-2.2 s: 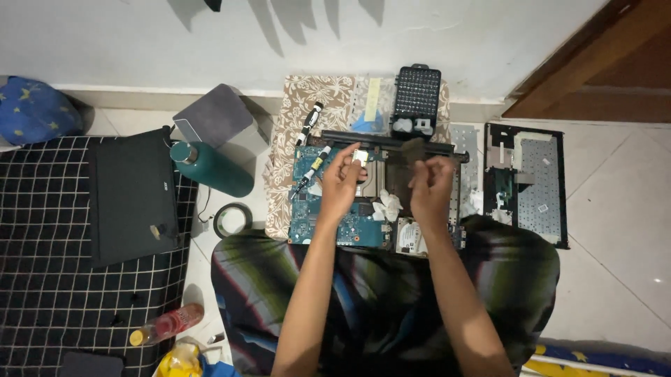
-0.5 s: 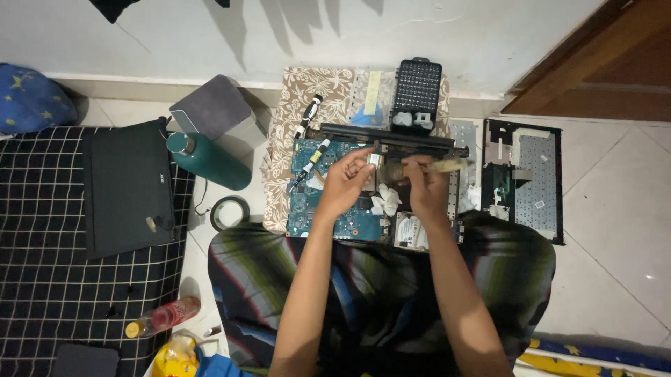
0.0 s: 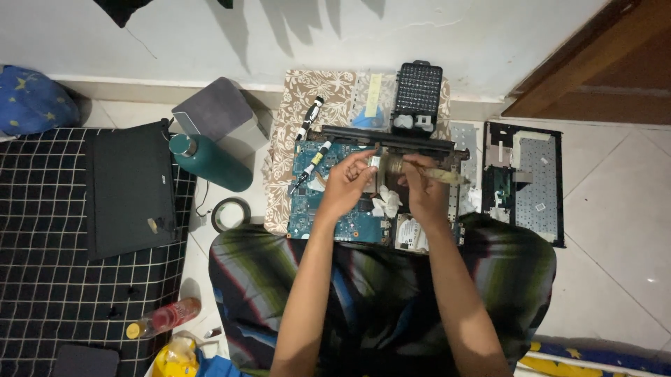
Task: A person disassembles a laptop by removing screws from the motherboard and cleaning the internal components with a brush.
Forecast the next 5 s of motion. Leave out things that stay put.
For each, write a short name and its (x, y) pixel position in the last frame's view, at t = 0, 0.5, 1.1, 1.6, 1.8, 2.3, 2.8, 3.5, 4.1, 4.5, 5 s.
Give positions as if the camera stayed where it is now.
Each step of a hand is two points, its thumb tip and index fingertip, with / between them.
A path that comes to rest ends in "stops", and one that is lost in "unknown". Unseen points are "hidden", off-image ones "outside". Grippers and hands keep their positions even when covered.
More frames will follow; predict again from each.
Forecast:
left hand: (374, 170)/(374, 153) (374, 173)/(374, 157) (373, 173)/(375, 156) (371, 177)/(377, 167) (377, 178)/(377, 163) (374, 173)/(379, 159) (373, 172)/(378, 158) (371, 169)/(376, 161) (374, 177)/(380, 171) stops

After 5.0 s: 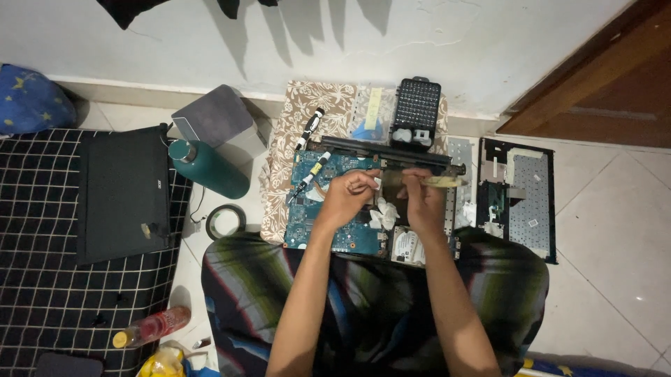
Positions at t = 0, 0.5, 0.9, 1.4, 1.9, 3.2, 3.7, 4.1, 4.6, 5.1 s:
wooden-handled cleaning brush: (421, 181) (421, 181) (422, 185) (425, 186) (418, 185) (417, 185) (417, 184) (418, 184) (402, 181) (415, 178)
small silver-white laptop component: (376, 182) (377, 183) (375, 182) (375, 181) (373, 179) (375, 178) (375, 179) (375, 178) (356, 158) (359, 177)
left hand: (374, 191)/(379, 185) (374, 191)/(379, 184) (372, 188)/(376, 179) (374, 184)/(377, 175) (373, 181)/(378, 168) (375, 191)/(377, 163) (375, 192)/(378, 164) (377, 192)/(378, 164) (360, 173)/(352, 150) (364, 187)/(357, 166)
right hand: (412, 176)/(402, 177) (411, 174)/(405, 172) (413, 178)/(403, 176) (412, 178)/(405, 173) (405, 180)/(400, 174) (404, 180)/(397, 176) (405, 179)/(397, 176) (406, 178)/(398, 174) (393, 183)/(387, 181) (404, 174)/(400, 170)

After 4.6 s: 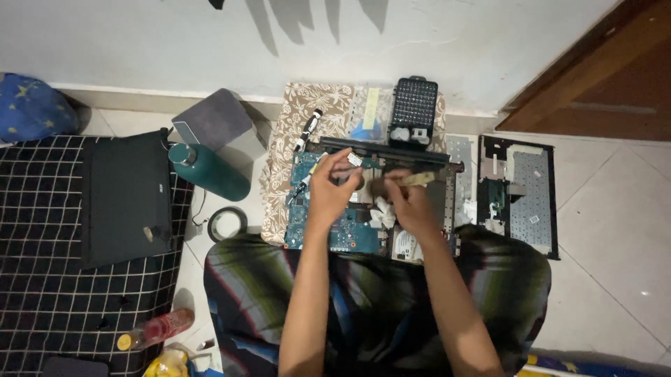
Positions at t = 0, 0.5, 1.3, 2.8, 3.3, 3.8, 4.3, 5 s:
wooden-handled cleaning brush: (401, 182) (414, 179) (440, 181) (407, 172) (403, 173) (393, 173) stops
small silver-white laptop component: (354, 159) (357, 178) hidden hidden hidden hidden hidden hidden
crumpled white tissue: (383, 215) (383, 215) (383, 210) (357, 217) stops
left hand: (359, 174)/(350, 151) (362, 188)/(356, 167) (388, 196)/(383, 166) (355, 191)/(346, 178) (354, 193)/(352, 177) (349, 190)/(348, 176) (347, 192)/(348, 179) (348, 197)/(346, 183)
right hand: (392, 184)/(386, 182) (402, 175)/(398, 171) (429, 169)/(423, 167) (397, 172)/(395, 168) (396, 169)/(394, 167) (384, 172)/(385, 170) stops

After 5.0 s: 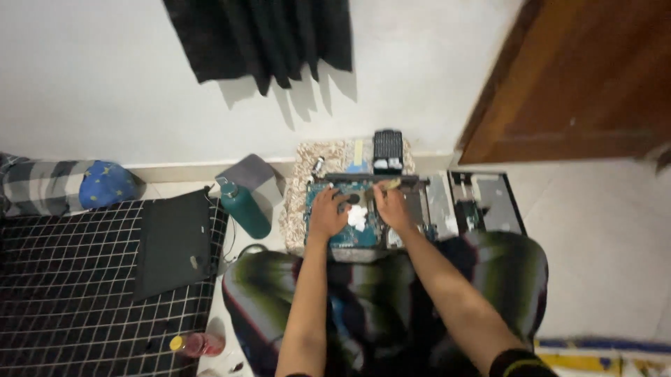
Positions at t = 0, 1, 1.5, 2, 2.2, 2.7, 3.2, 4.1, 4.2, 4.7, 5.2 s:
wooden-handled cleaning brush: (384, 187) (390, 199) (391, 198) (388, 199) stops
right hand: (378, 186)/(377, 187) (380, 197)/(379, 195) (381, 196)/(378, 200) (382, 195)/(379, 202) (381, 195)/(378, 199) (384, 197)/(380, 198) (382, 196)/(378, 200) (383, 197)/(379, 199) (383, 198)/(379, 201) (383, 198)/(379, 200) (382, 200)/(378, 206)

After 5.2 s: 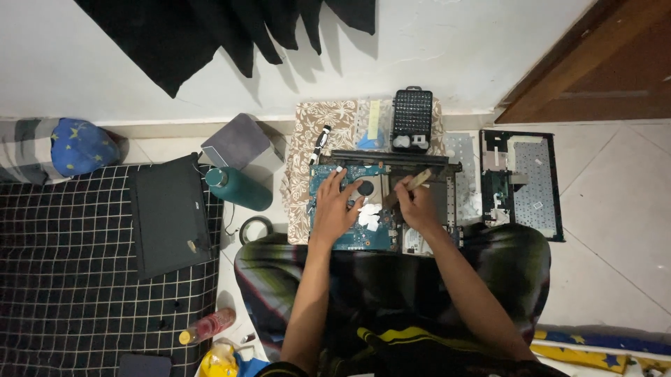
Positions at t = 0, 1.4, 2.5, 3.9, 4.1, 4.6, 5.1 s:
crumpled white tissue: (369, 216) (361, 209) (406, 240) stops
left hand: (364, 196)/(361, 181) (361, 212)/(359, 204) (356, 202)/(355, 185) stops

